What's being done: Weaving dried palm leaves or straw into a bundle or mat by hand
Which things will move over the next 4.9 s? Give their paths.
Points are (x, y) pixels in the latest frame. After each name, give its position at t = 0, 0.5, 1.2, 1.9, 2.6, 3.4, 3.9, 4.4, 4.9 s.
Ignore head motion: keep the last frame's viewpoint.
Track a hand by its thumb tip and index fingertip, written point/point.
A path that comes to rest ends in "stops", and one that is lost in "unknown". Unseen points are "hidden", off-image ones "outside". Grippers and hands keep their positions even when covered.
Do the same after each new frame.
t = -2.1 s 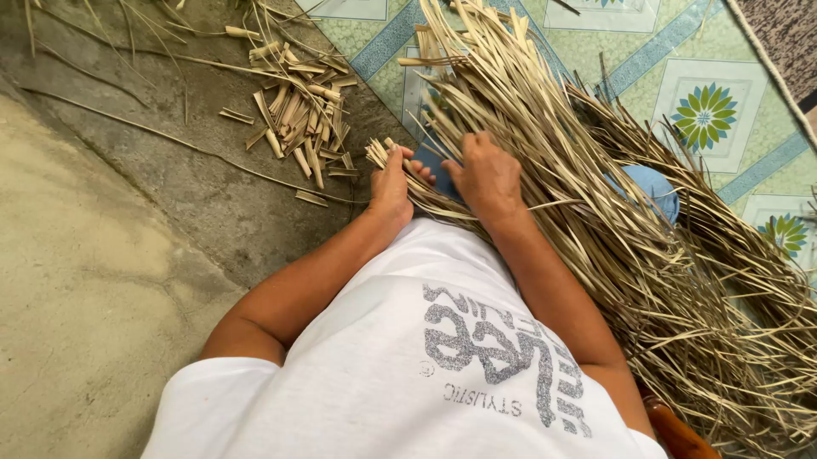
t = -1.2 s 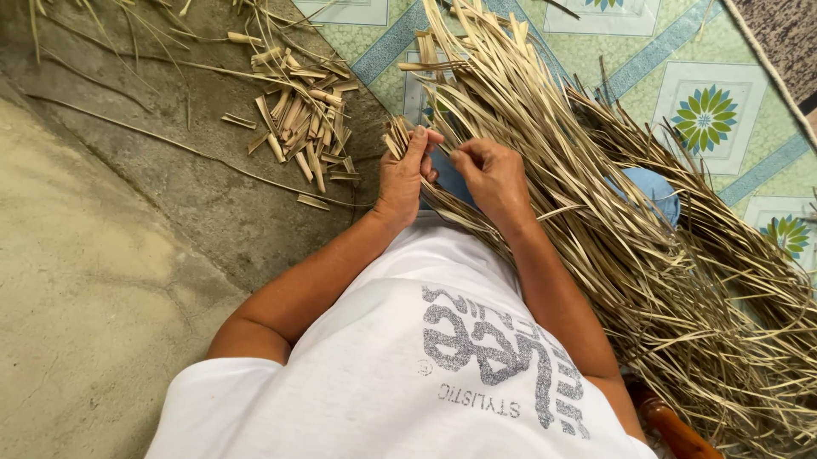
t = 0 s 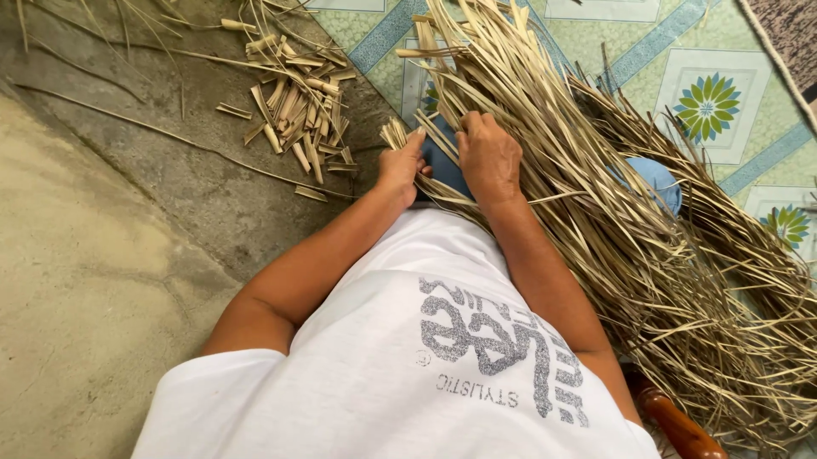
left hand: (426, 131)/(425, 140) (445, 117)/(439, 120) (409, 135)/(418, 148) (442, 128)/(443, 131) (435, 121)/(444, 113) (431, 124)/(439, 128) (423, 126)/(434, 139) (447, 122)/(443, 128) (436, 123)/(438, 130)
right hand: (460, 135)/(466, 129) (451, 149)/(462, 138) (457, 145)/(469, 136) (450, 139)/(449, 136) (456, 159)/(455, 159) (439, 152)/(448, 160) (464, 135)/(476, 132) (455, 141)/(460, 144) (464, 154)/(458, 161)

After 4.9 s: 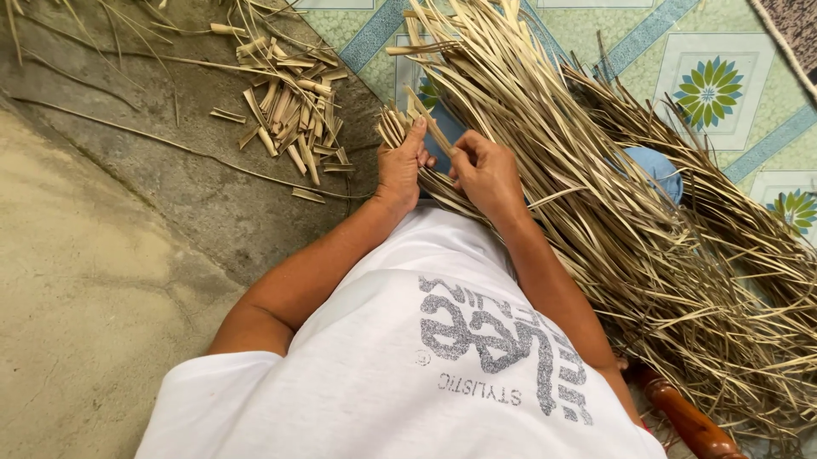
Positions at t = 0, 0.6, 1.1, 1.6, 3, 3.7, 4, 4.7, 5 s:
small bundle of dried palm strips: (428, 177) (429, 175) (451, 200) (468, 184) (422, 160) stops
left hand: (424, 120)/(427, 127) (432, 116)/(431, 131) (457, 121)/(451, 141) (463, 119)/(448, 142) (396, 99)/(393, 129) (386, 106)/(388, 136) (397, 104)/(407, 114) (398, 103)/(408, 97) (397, 95)/(407, 89)
right hand: (452, 151)/(447, 157) (445, 168)/(448, 168) (403, 109)/(378, 41) (420, 31)/(372, 9) (455, 197)/(450, 130) (479, 134)/(491, 130) (465, 114)/(473, 115) (482, 112)/(474, 121) (465, 149)/(467, 144)

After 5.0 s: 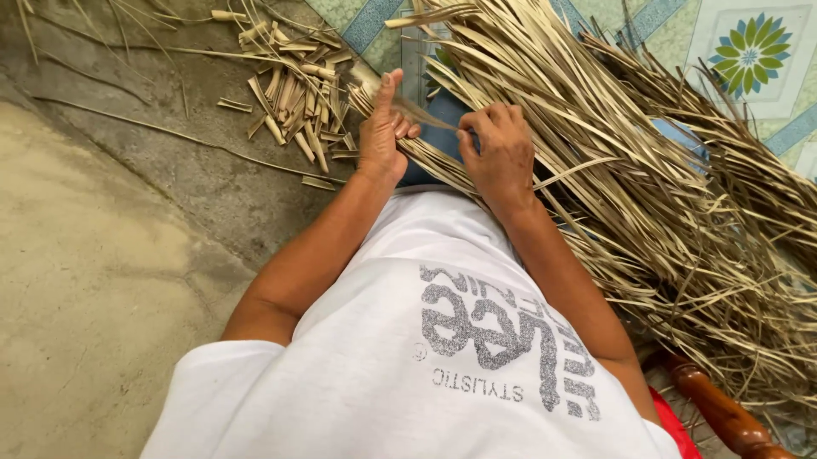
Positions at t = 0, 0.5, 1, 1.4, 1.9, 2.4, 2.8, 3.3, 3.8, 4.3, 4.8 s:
small bundle of dried palm strips: (415, 148) (412, 148) (411, 145) (410, 145) (417, 147) (428, 135) (425, 128) (424, 139) (421, 144) (426, 141) (433, 136)
left hand: (390, 79)/(403, 71) (381, 76)/(402, 79) (392, 76)/(407, 82) (390, 84)/(403, 93) (418, 83)/(419, 84) (445, 65)/(435, 71) (425, 57)/(424, 56) (413, 74)/(420, 79) (422, 78)/(415, 92) (426, 78)/(428, 79) (443, 73)/(447, 65)
right hand: (463, 132)/(464, 127) (454, 133)/(464, 112) (475, 154)/(478, 155) (473, 127)/(488, 117) (481, 110)/(483, 112) (470, 118)/(469, 116) (477, 146)/(479, 148) (463, 155)/(472, 161) (494, 102)/(498, 104) (491, 104)/(497, 98) (441, 81)/(436, 80)

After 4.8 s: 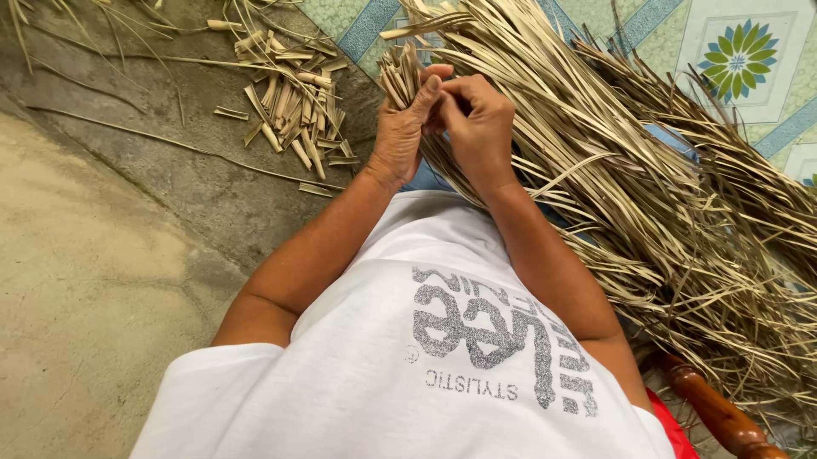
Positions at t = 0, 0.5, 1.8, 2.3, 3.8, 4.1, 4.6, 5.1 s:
small bundle of dried palm strips: (431, 144) (414, 152) (436, 159) (421, 165) (426, 135) (422, 150) (423, 147) (422, 144)
long pale palm strip: hidden hidden hidden hidden hidden (478, 84) (446, 87) (495, 138)
left hand: (441, 83)/(444, 75) (402, 97)/(412, 110) (449, 98)/(447, 107) (400, 86)/(392, 123) (423, 84)/(432, 96) (405, 101)/(410, 114) (414, 82)/(422, 80) (411, 79)/(415, 75)
right hand: (439, 91)/(433, 89) (502, 121)/(497, 116) (471, 82)/(464, 84) unknown

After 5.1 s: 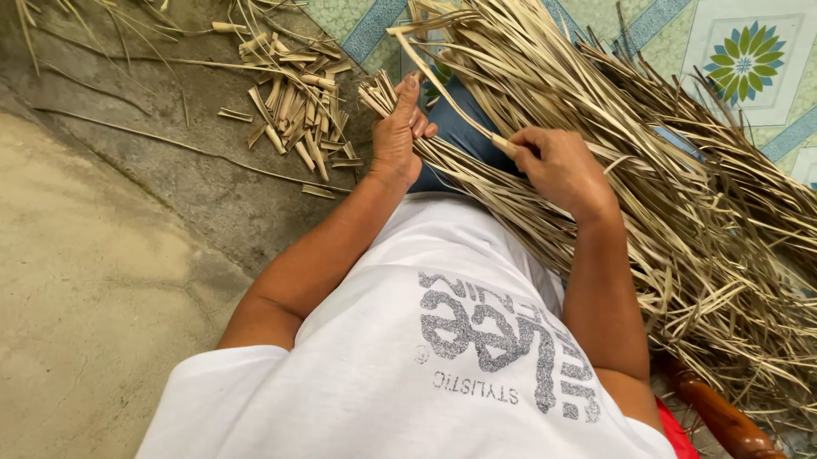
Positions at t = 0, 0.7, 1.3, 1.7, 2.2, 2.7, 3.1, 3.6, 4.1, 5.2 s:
long pale palm strip: (498, 140) (498, 144) (473, 130) (534, 149) (432, 95) hidden hidden hidden hidden hidden
left hand: (414, 81)/(418, 77) (408, 80)/(426, 89) (412, 80)/(429, 89) (408, 82)/(424, 101) (425, 86)/(419, 113) (395, 98)/(406, 116) (413, 88)/(414, 98) (431, 79)/(437, 73) (399, 91)/(412, 110) (447, 78)/(450, 72)
right hand: (511, 146)/(507, 150) (516, 157)/(505, 153) (453, 91)/(440, 78) (546, 126)/(538, 122) (417, 56)/(408, 55) (468, 161)/(455, 147) (478, 99)/(488, 97) (457, 115)/(460, 115) (476, 106)/(484, 91) (480, 107)/(481, 116)

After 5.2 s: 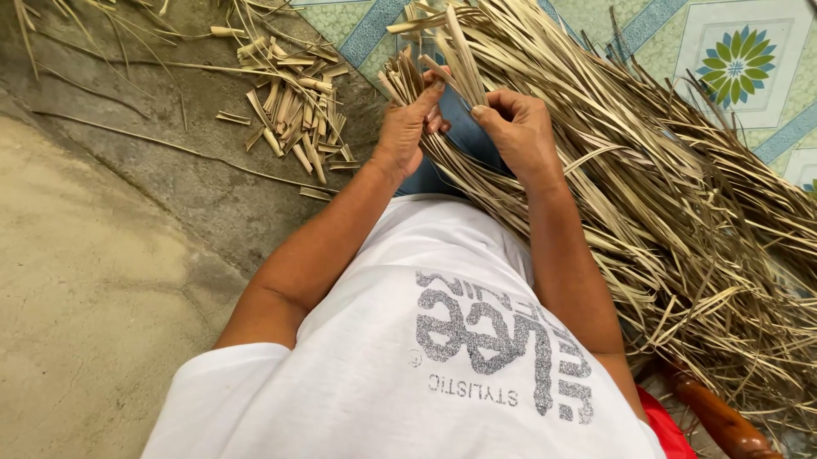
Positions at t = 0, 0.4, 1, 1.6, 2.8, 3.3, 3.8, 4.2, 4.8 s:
left hand: (443, 81)/(446, 75) (438, 77)/(439, 76) (452, 87)/(451, 76) (448, 88)/(451, 83) (424, 93)/(424, 116) stops
right hand: (475, 109)/(476, 117) (472, 114)/(471, 102) (458, 115)/(460, 107) (456, 123)/(462, 103) (484, 118)/(502, 112) (465, 143)/(475, 89) (503, 104)/(506, 88) (528, 62)/(526, 51) (493, 66)/(508, 61)

